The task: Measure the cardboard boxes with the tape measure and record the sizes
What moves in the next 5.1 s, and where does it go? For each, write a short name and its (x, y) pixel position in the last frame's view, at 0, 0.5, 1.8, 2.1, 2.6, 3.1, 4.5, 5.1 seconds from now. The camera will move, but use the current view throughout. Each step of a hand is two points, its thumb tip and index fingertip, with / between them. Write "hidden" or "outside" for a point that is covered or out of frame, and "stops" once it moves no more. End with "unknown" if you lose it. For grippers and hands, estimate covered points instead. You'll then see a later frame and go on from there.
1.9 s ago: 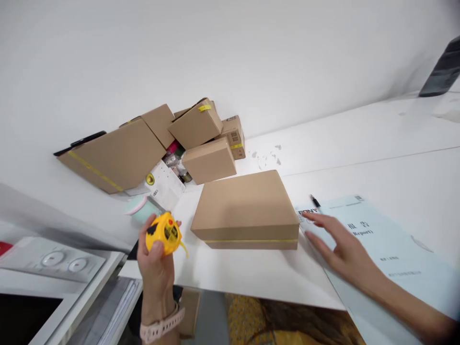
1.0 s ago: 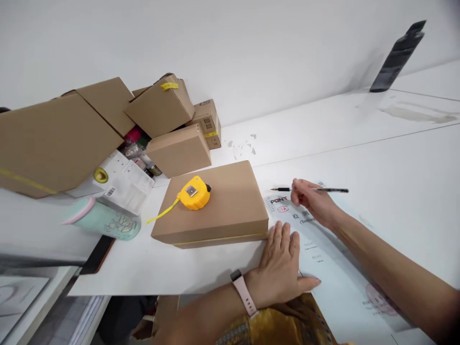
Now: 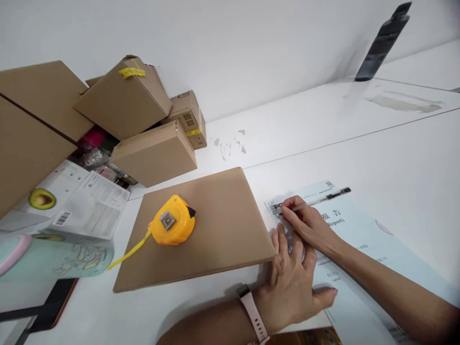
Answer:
right hand: (282, 208)/(283, 212) (281, 213)/(288, 220) (281, 214)/(288, 219) (282, 214)/(288, 220) (283, 213)/(289, 219) stops

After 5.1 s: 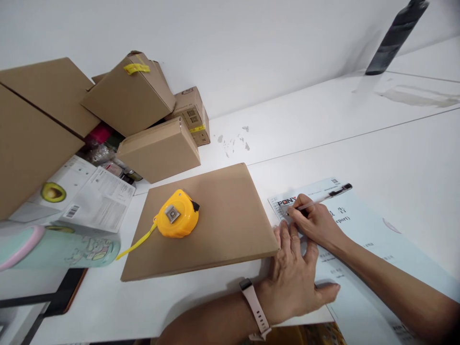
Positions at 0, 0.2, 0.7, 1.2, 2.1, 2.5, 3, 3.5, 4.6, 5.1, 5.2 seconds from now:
black and clear pen: (320, 199) (323, 198) (320, 199) (319, 200) (318, 200) (326, 198) (324, 202) (321, 203) (310, 220) (302, 220) (303, 218)
left hand: (344, 289)/(310, 233) (344, 289)/(310, 233) (344, 289)/(311, 234) (343, 289)/(311, 234) (344, 289)/(311, 232) (344, 289)/(311, 235) (344, 289)/(312, 235) (343, 288)/(311, 233) (336, 281)/(321, 257) (191, 225)/(162, 196) (192, 222)/(166, 193)
right hand: (289, 208)/(295, 214) (290, 208)/(297, 214) (290, 208)/(296, 214) (290, 207)/(297, 214) (290, 208)/(296, 214) (289, 205)/(295, 211) (288, 208)/(296, 215) (288, 209)/(294, 215) (302, 200)/(282, 194) (312, 207)/(281, 189) (312, 206)/(282, 187)

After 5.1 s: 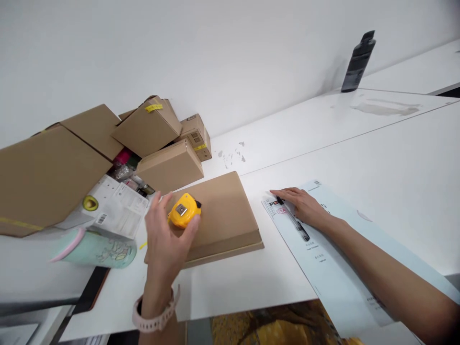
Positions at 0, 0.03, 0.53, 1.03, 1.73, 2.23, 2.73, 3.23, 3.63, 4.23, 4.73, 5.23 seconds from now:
yellow tape measure: (184, 211) (184, 211) (204, 283) (196, 328) (144, 222) (150, 222) (142, 233) (220, 262) (219, 250) (227, 278) (221, 278) (221, 278)
black and clear pen: (293, 218) (294, 217) (291, 235) stops
left hand: (195, 214)/(175, 195) (196, 214)/(177, 194) (219, 311)/(203, 248) outside/(172, 286) (125, 221)/(141, 219) (133, 217)/(144, 217) (120, 246)/(131, 224) (185, 277)/(217, 253) (178, 249)/(215, 241) (185, 279)/(221, 265) (180, 277)/(214, 262) (183, 280)/(215, 268)
right hand: (298, 206)/(271, 192) (298, 205)/(272, 191) (294, 188)/(283, 189) (280, 260)/(263, 267) (240, 196)/(244, 200) (241, 196)/(243, 193) (243, 195)/(241, 194) (203, 173)/(203, 177) (206, 171)/(203, 175) (208, 175)/(205, 180) (203, 178)/(210, 183) (200, 174)/(208, 181)

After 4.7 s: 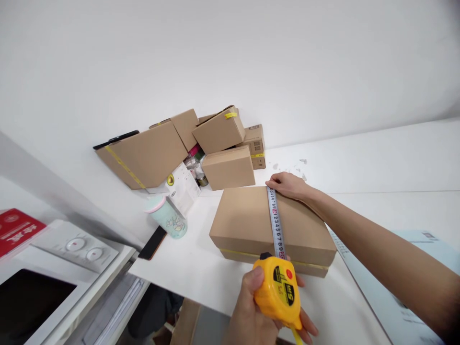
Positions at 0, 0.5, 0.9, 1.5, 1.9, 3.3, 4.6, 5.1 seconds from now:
yellow tape measure: (277, 289) (278, 290) (200, 285) (203, 243) (256, 272) (274, 280) outside (249, 225)
black and clear pen: (415, 307) (415, 307) (415, 307) (415, 307) (415, 307) hidden hidden (393, 275)
cardboard box with yellow tape stripe: (270, 228) (270, 228) (271, 227) (267, 212) (261, 199) (260, 198) (255, 209) (255, 209)
left hand: (258, 266)/(291, 268) (262, 269)/(289, 274) (201, 290)/(201, 254) (196, 236)/(207, 227) (264, 278)/(257, 245) (281, 285)/(277, 257) outside/(286, 307) (266, 242)/(249, 204)
right hand: (268, 183)/(275, 190) (268, 179)/(273, 187) (323, 218)/(308, 200) (292, 174)/(295, 178) (282, 159)/(287, 173) (280, 160)/(285, 171) (349, 257)/(331, 239) (361, 234)/(376, 239)

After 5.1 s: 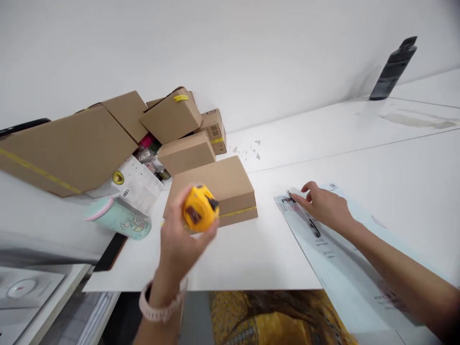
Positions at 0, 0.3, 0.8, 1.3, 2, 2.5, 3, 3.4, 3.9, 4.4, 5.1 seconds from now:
yellow tape measure: (201, 208) (195, 180) (192, 185) stops
black and clear pen: (308, 218) (306, 220) (322, 187) (313, 191) stops
left hand: (214, 219)/(193, 188) (202, 185)/(193, 167) (325, 290)/(305, 234) (312, 265)/(300, 233) stops
right hand: (292, 195)/(302, 197) (293, 201)/(288, 199) (296, 181)/(294, 193) (283, 200)/(289, 204) (286, 203)/(296, 210) stops

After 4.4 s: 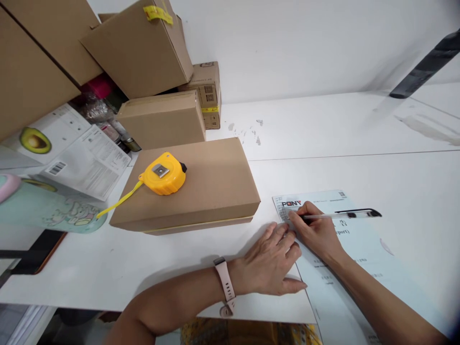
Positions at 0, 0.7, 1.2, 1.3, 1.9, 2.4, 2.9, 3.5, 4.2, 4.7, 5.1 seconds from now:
yellow tape measure: (164, 174) (164, 174) (164, 174) (164, 174) (164, 174) (164, 174) (164, 174) (161, 172) (227, 319) (122, 272) (93, 195)
black and clear pen: (336, 215) (335, 213) (336, 213) (334, 213) (338, 212) (337, 212) (308, 227) (309, 228) (373, 269) (373, 269) hidden
left hand: (308, 290)/(295, 250) (308, 289)/(295, 251) (308, 290)/(295, 251) (308, 289)/(295, 250) (308, 289)/(295, 250) (308, 289)/(295, 250) (307, 289)/(294, 249) (179, 177)/(146, 145) outside/(231, 324) (86, 332)/(105, 261) (43, 207)/(79, 191)
right hand: (289, 211)/(301, 222) (289, 213)/(301, 222) (290, 212)/(302, 223) (290, 213)/(302, 222) (292, 212)/(304, 221) (291, 213)/(303, 222) (315, 210)/(294, 200) (314, 202)/(300, 190) (329, 294)/(277, 268) (292, 252)/(277, 245) (264, 165)/(272, 181)

